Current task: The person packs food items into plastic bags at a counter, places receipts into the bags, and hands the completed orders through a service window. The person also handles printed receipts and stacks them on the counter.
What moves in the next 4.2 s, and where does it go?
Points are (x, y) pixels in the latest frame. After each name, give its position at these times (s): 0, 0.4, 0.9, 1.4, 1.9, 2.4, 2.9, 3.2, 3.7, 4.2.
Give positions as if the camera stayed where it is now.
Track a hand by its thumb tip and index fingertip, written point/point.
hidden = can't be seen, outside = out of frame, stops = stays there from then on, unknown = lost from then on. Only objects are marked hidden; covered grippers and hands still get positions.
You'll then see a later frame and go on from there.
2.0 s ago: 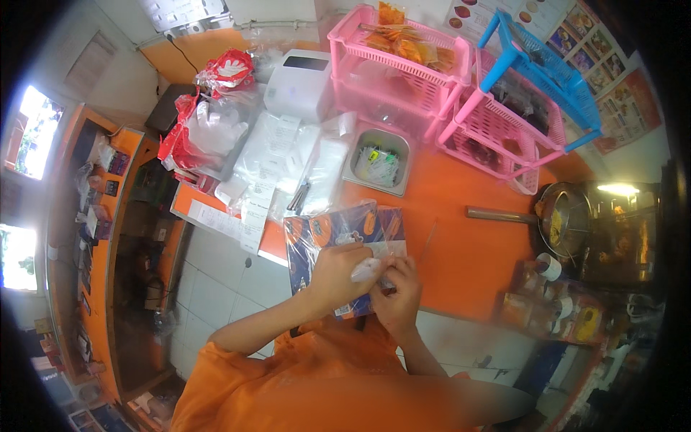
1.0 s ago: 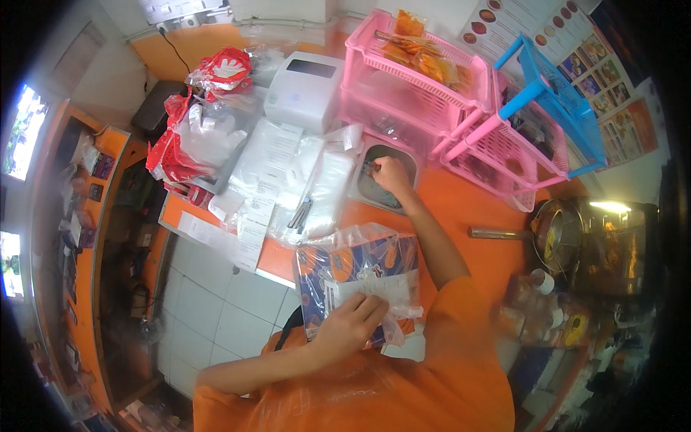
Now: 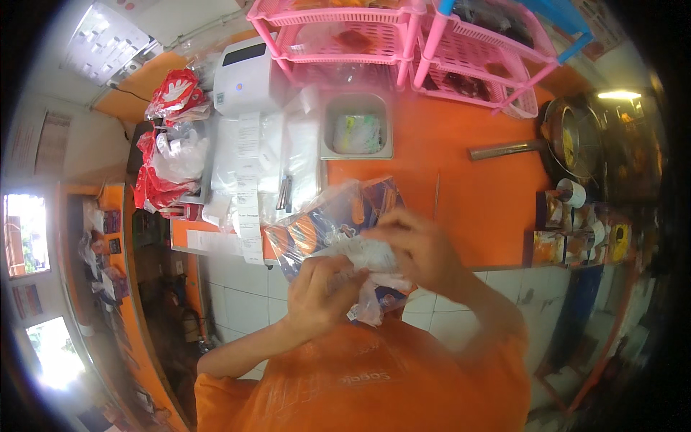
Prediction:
clear bag of blue and orange food boxes: (340, 240) (349, 242) (355, 241) (357, 241) (350, 243) (348, 246) stops
thin white zip tie: hidden hidden hidden hidden (380, 267) (373, 263) (375, 265) (370, 263) (394, 266) (391, 272)
left hand: (351, 286)/(359, 265) (344, 289)/(357, 271) (352, 278)/(370, 265) (352, 268)/(349, 257) (351, 283)/(358, 275) (356, 289)/(361, 277) (354, 292)/(361, 276) (354, 292)/(361, 277) (357, 296)/(361, 281) (364, 300)/(364, 282)
right hand: (382, 244)/(368, 231) (382, 267)/(376, 253) (382, 265)/(379, 251) (353, 302)/(358, 293) (395, 268)/(397, 263) (387, 270)/(384, 262) (390, 274)/(387, 265) (377, 271)/(380, 264) (420, 258)/(422, 249) (408, 280)/(409, 266)

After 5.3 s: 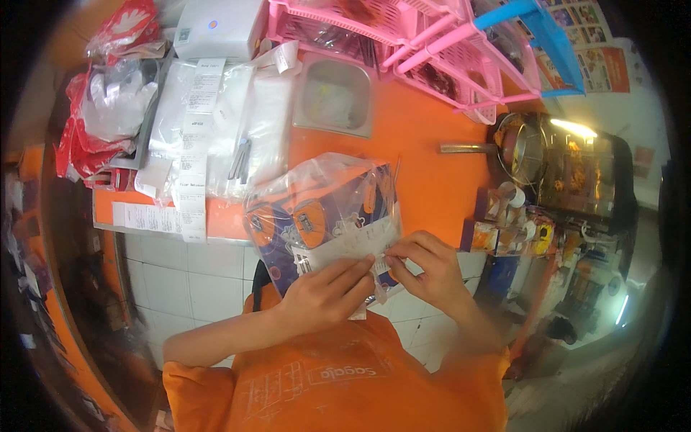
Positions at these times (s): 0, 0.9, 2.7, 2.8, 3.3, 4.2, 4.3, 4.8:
clear bag of blue and orange food boxes: (327, 227) (331, 225) (335, 235) (335, 236) (321, 244) (330, 220) (323, 229) (78, 343)
left hand: (360, 289)/(362, 279) (355, 294)/(354, 287) (347, 270)/(351, 257) (345, 277)/(350, 263) (377, 263)/(375, 250) (263, 257)/(272, 237) (253, 265)/(267, 242) (123, 342)/(131, 298)
right hand: (391, 260)/(391, 251) (396, 254)/(399, 252) (373, 268)/(368, 257) (376, 267)/(370, 256) (360, 248)/(347, 239) (371, 178)/(372, 167) (378, 177)/(375, 160) unknown

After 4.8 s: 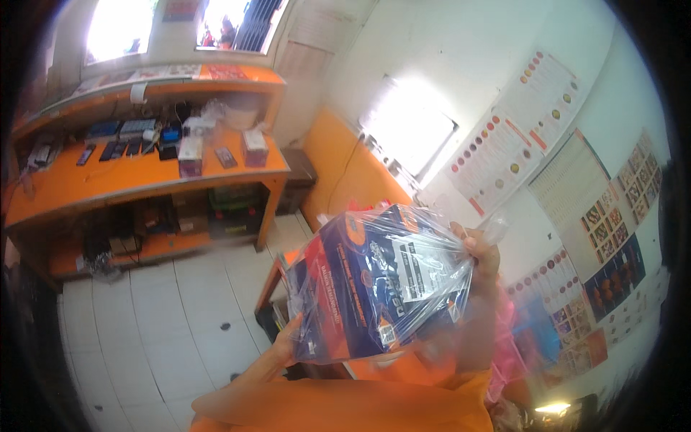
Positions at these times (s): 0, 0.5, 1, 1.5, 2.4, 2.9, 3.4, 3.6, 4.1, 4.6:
clear bag of blue and orange food boxes: (380, 283) (241, 153) (176, 94) (147, 66) (146, 66) (146, 66) (149, 70) (146, 70) (148, 72) (162, 107)
left hand: (299, 308)/(316, 309) (187, 186)/(207, 194) (143, 131)/(155, 141) (122, 104)/(132, 110) (124, 120)/(133, 124) (124, 133)/(133, 135) (130, 148)/(135, 147) (128, 144)/(133, 144) (126, 125)/(134, 126) (137, 139)/(141, 149)
right hand: (461, 238)/(454, 230) (294, 90)/(289, 96) (193, 44)/(194, 52) (165, 21)/(166, 27) (153, 17)/(156, 25) (148, 16)/(152, 26) (143, 24)/(145, 28) (142, 26)/(144, 29) (150, 37)/(155, 38) (179, 67)/(187, 68)

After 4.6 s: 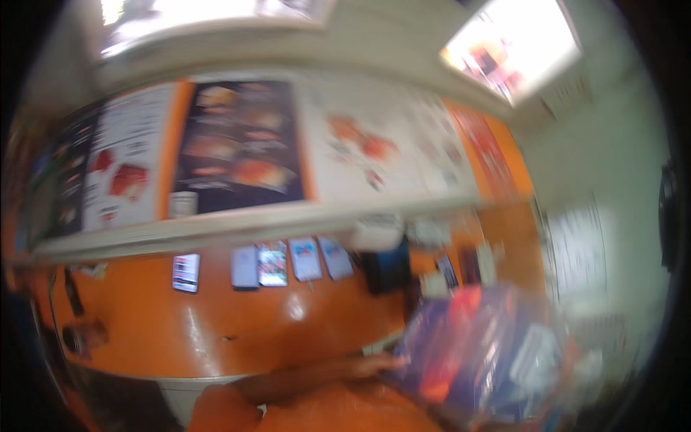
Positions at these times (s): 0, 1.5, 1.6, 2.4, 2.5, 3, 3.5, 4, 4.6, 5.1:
clear bag of blue and orange food boxes: (480, 354) (512, 263) (511, 261) (493, 235) (495, 228) (506, 234) stops
small bagged food box with receipt: (477, 265) (470, 263) (468, 263) (468, 263) (472, 252) (471, 251) (471, 251) (471, 251) (471, 251) hidden
left hand: (404, 357)/(413, 370) (470, 266)/(473, 257) (468, 263)/(470, 257) (474, 262)/(476, 251) (478, 283)/(482, 270) (434, 323)/(440, 305) (436, 326)/(444, 305) (433, 328)/(439, 308) (491, 414)/(493, 411) (486, 414)/(490, 413)
right hand: (542, 320)/(546, 315) (532, 261)/(541, 264) (527, 253)/(538, 257) (500, 219)/(506, 218) (501, 222)/(508, 219) (503, 264)/(514, 260) (485, 258)/(510, 250) (439, 363)/(438, 357) (471, 421)/(471, 417) outside

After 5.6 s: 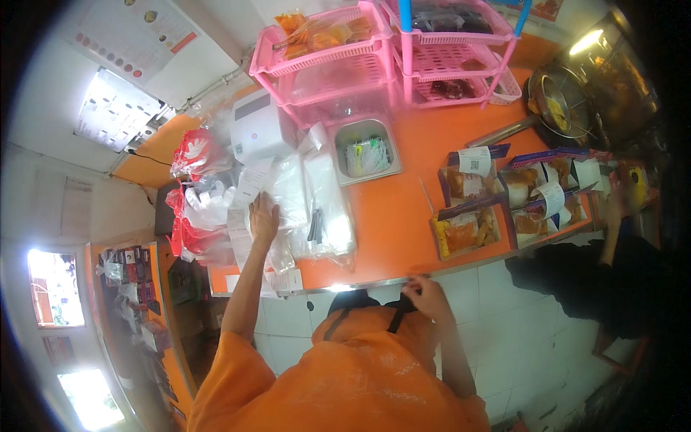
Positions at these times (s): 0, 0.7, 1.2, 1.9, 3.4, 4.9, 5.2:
empty clear plastic bag: (270, 205) (271, 194) (261, 186) (171, 151) (359, 232) (322, 260) (308, 239)
long strip of printed receipts: (257, 216) (269, 251) (253, 249) (259, 212) (305, 249) stops
left hand: (277, 205)/(267, 193) (248, 175)/(249, 169) (218, 161)/(223, 154) (122, 142)/(136, 135) (341, 220)/(357, 218) (296, 254)/(296, 241) (273, 240)/(283, 226)
right hand: (402, 291)/(407, 277) (357, 271)/(365, 255) (268, 221)/(283, 208) (264, 188)/(273, 175) (396, 247)/(406, 227) (328, 239)/(335, 233) (313, 242)/(321, 241)

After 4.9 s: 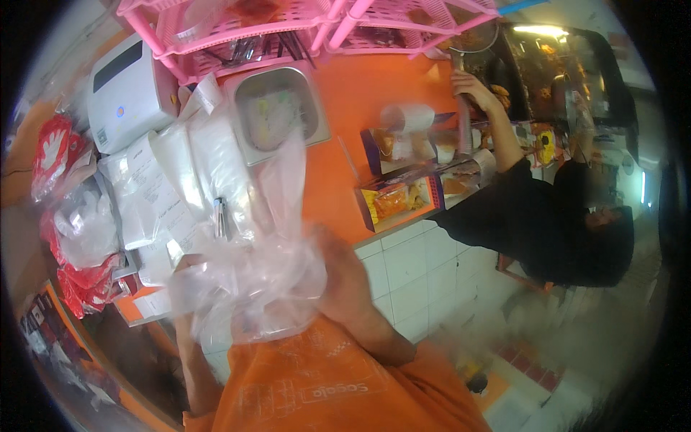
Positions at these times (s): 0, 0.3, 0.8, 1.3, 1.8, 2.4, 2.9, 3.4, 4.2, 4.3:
empty clear plastic bag: (254, 275) (229, 256) (212, 252) (178, 245) (172, 191) stops
short receipt with QR code: (408, 118) (408, 118) (408, 118) (408, 118) (422, 139) (311, 216) (315, 207) stops
thin orange pen: (349, 158) (349, 158) (349, 158) (349, 158) (349, 158) (349, 158) (329, 156) (343, 217) (352, 231) (349, 231)
left hand: (217, 275)/(205, 250) (190, 279)/(189, 244) (175, 260)/(171, 260) (130, 245)/(113, 224) (150, 243)/(122, 213) (310, 226)/(300, 190) (322, 228)/(301, 186) stops
right hand: (270, 267)/(277, 256) (247, 270)/(256, 264) (242, 277)/(244, 260) (229, 274)/(232, 253) (435, 135)/(443, 130) (326, 200)/(342, 177) (327, 179)/(329, 179) (316, 214)/(317, 210) (323, 222)/(323, 217) (322, 223)/(322, 218)

